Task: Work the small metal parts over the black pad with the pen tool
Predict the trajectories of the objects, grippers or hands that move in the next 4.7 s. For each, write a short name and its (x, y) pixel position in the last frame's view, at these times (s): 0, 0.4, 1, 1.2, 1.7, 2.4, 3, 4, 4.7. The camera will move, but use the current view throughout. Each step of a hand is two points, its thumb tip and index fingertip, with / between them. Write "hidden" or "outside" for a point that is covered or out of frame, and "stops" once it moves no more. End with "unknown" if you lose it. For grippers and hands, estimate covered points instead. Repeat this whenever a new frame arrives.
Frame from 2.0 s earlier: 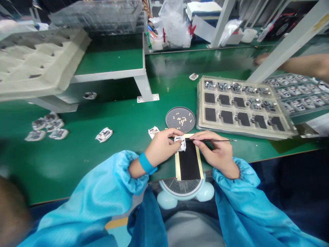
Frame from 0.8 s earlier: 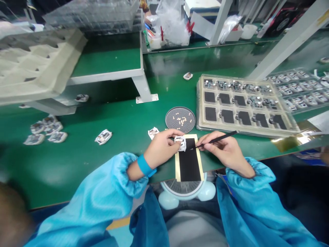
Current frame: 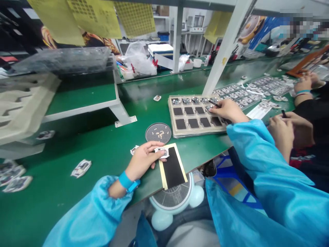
black pen-like tweezers: (215, 104) (214, 108) (184, 146) (179, 145) (178, 141) (178, 140) (175, 139) (176, 138) (168, 147)
white plastic housing: (162, 153) (160, 156) (153, 154) (153, 150) (155, 150) (156, 149) (152, 147) (154, 149) (151, 151)
small circuit board module: (210, 108) (203, 117) (161, 153) (155, 152) (155, 151) (156, 150) (152, 147) (154, 149) (151, 150)
left hand: (167, 151)/(163, 146) (171, 155)/(169, 150) (164, 145)/(166, 145) (158, 143)/(164, 141) (167, 156)/(167, 141) (167, 155)/(167, 141) (166, 152)/(167, 141) (164, 151)/(166, 146) (161, 152)/(165, 147)
right hand: (210, 110)/(216, 111) (205, 114)/(205, 112) (173, 156)/(176, 157) (168, 154)/(171, 156) (169, 150)/(173, 154) (169, 149)/(173, 153) (165, 151)/(168, 145) (169, 139)/(169, 142) (167, 150)/(164, 150)

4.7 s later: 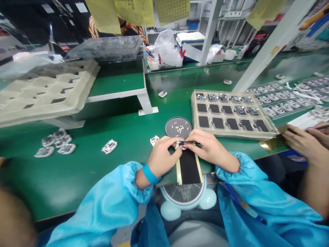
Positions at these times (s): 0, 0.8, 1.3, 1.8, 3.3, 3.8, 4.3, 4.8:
black pen-like tweezers: (189, 143) (202, 126) (218, 139) (248, 131) (191, 156) (191, 156) (200, 151) (199, 148)
white plastic housing: (180, 145) (132, 117) (119, 110) stops
white plastic housing: (154, 141) (154, 141) (154, 141) (160, 143) (177, 152) stops
small circuit board module: (180, 144) (132, 117) (119, 110) stops
small circuit board module: (240, 110) (240, 110) (240, 110) (240, 110) (193, 156) (193, 157) (189, 158) (187, 151)
left hand: (180, 146)/(184, 142) (137, 116)/(135, 117) (155, 145)/(150, 132) (161, 149)/(157, 138) (180, 162)/(185, 146) (183, 160)/(182, 147) (183, 161)/(183, 146) (181, 145)/(180, 145)
right hand: (187, 146)/(185, 145) (194, 126)/(194, 132) (212, 139)/(210, 144) (242, 125)/(235, 137) (195, 159)/(186, 158) (195, 159)/(184, 157) (194, 158)/(189, 154) (191, 153)/(193, 154)

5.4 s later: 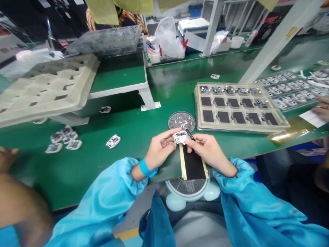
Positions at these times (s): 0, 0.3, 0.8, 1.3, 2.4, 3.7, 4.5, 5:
black pen-like tweezers: (192, 137) (192, 135) (196, 133) (195, 145) (201, 143) (194, 136) (178, 128) (200, 119)
white plastic housing: (180, 137) (181, 137) (183, 140) (182, 140) (187, 140) (181, 139) (167, 133) (132, 102)
white plastic housing: (153, 90) (153, 90) (153, 90) (153, 90) (153, 90) (153, 90) (153, 90) (139, 98)
small circuit board module: (183, 137) (182, 137) (183, 140) (183, 140) (186, 140) (181, 140) (167, 133) (132, 102)
left hand: (180, 145)/(182, 129) (183, 145)/(182, 129) (186, 147)/(186, 132) (184, 147)/(186, 133) (186, 147)/(188, 135) (182, 143)/(184, 137) (171, 135)/(172, 129) unknown
right hand: (184, 141)/(190, 151) (184, 140)/(190, 150) (183, 142)/(190, 136) (187, 150)/(183, 140) (190, 148)/(188, 136) (184, 141)/(186, 137) (178, 131)/(177, 130) (193, 119)/(192, 123)

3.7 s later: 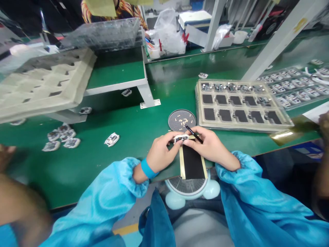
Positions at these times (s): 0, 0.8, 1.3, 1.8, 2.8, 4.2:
black pen-like tweezers: (194, 134) (178, 126) (201, 117) (215, 134) (210, 131) (215, 140)
white plastic housing: (181, 139) (167, 132) (130, 99) stops
white plastic housing: (126, 92) (126, 92) (125, 98) (123, 105) (178, 140) (176, 137)
small circuit board module: (181, 139) (167, 132) (130, 98) stops
left hand: (182, 142)/(184, 136) (171, 134)/(172, 128) unknown
right hand: (185, 140)/(186, 136) (178, 129)/(177, 128) (193, 117)/(193, 121) (205, 137)/(205, 135) (200, 134)/(201, 132) (203, 143)/(205, 140)

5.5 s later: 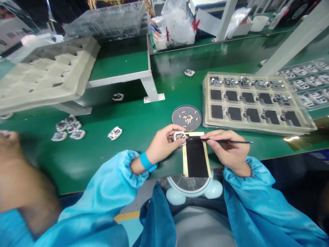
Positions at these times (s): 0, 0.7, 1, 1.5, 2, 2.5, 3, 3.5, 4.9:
black pen-like tweezers: (222, 141) (221, 141) (222, 141) (224, 140) (224, 141) (223, 141) (224, 142) (235, 134) (219, 148)
white plastic housing: (179, 137) (178, 137) (176, 135) (171, 131) (170, 130) (155, 125) (145, 124) stops
white plastic housing: (115, 133) (115, 133) (115, 133) (115, 133) (115, 133) (115, 133) (118, 135) (189, 142) (187, 145)
left hand: (187, 141)/(185, 132) (186, 142)/(182, 133) (186, 141)/(180, 131) (183, 134)/(178, 128) (178, 127)/(176, 127) (163, 125)/(162, 124) (125, 137)/(118, 133) (194, 139)/(196, 135) (186, 146)/(191, 140)
right hand: (208, 142)/(211, 140) (207, 142)/(211, 140) (208, 142)/(212, 141) (210, 142)/(213, 140) (210, 142)/(214, 140) (209, 143)/(213, 141) (209, 145)/(213, 143) (222, 134)/(225, 134) (204, 150)/(202, 148)

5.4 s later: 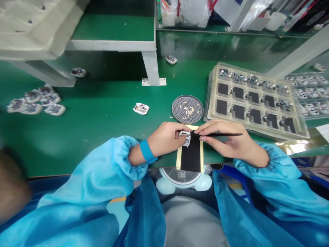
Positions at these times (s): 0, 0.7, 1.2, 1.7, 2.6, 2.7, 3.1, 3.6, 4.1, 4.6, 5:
black pen-like tweezers: (217, 134) (206, 129) (212, 125) (206, 124) (220, 141) (225, 141) (222, 137) (223, 145) (306, 139) (297, 98) (319, 103)
white plastic housing: (185, 138) (185, 138) (185, 138) (185, 138) (185, 138) (185, 138) (186, 138) (185, 138) (189, 134) (189, 127) (186, 128)
left hand: (183, 138)/(192, 134) (183, 138)/(193, 138) (184, 138)/(191, 139) (183, 138)/(194, 135) (183, 136)/(192, 130) (184, 134)/(192, 130) (187, 133)/(192, 130) (186, 133)/(192, 130) (188, 131)/(193, 124) (189, 128)/(192, 120) (194, 125)/(191, 123)
right hand: (203, 140)/(199, 137) (198, 138)/(191, 137) (200, 136)/(194, 134) (196, 134)/(192, 132) (205, 143)/(200, 141) (207, 143)/(205, 139) (205, 142)/(205, 137) (206, 148)/(206, 144) (316, 130)/(282, 134) (281, 104)/(287, 103) (286, 106)/(290, 102)

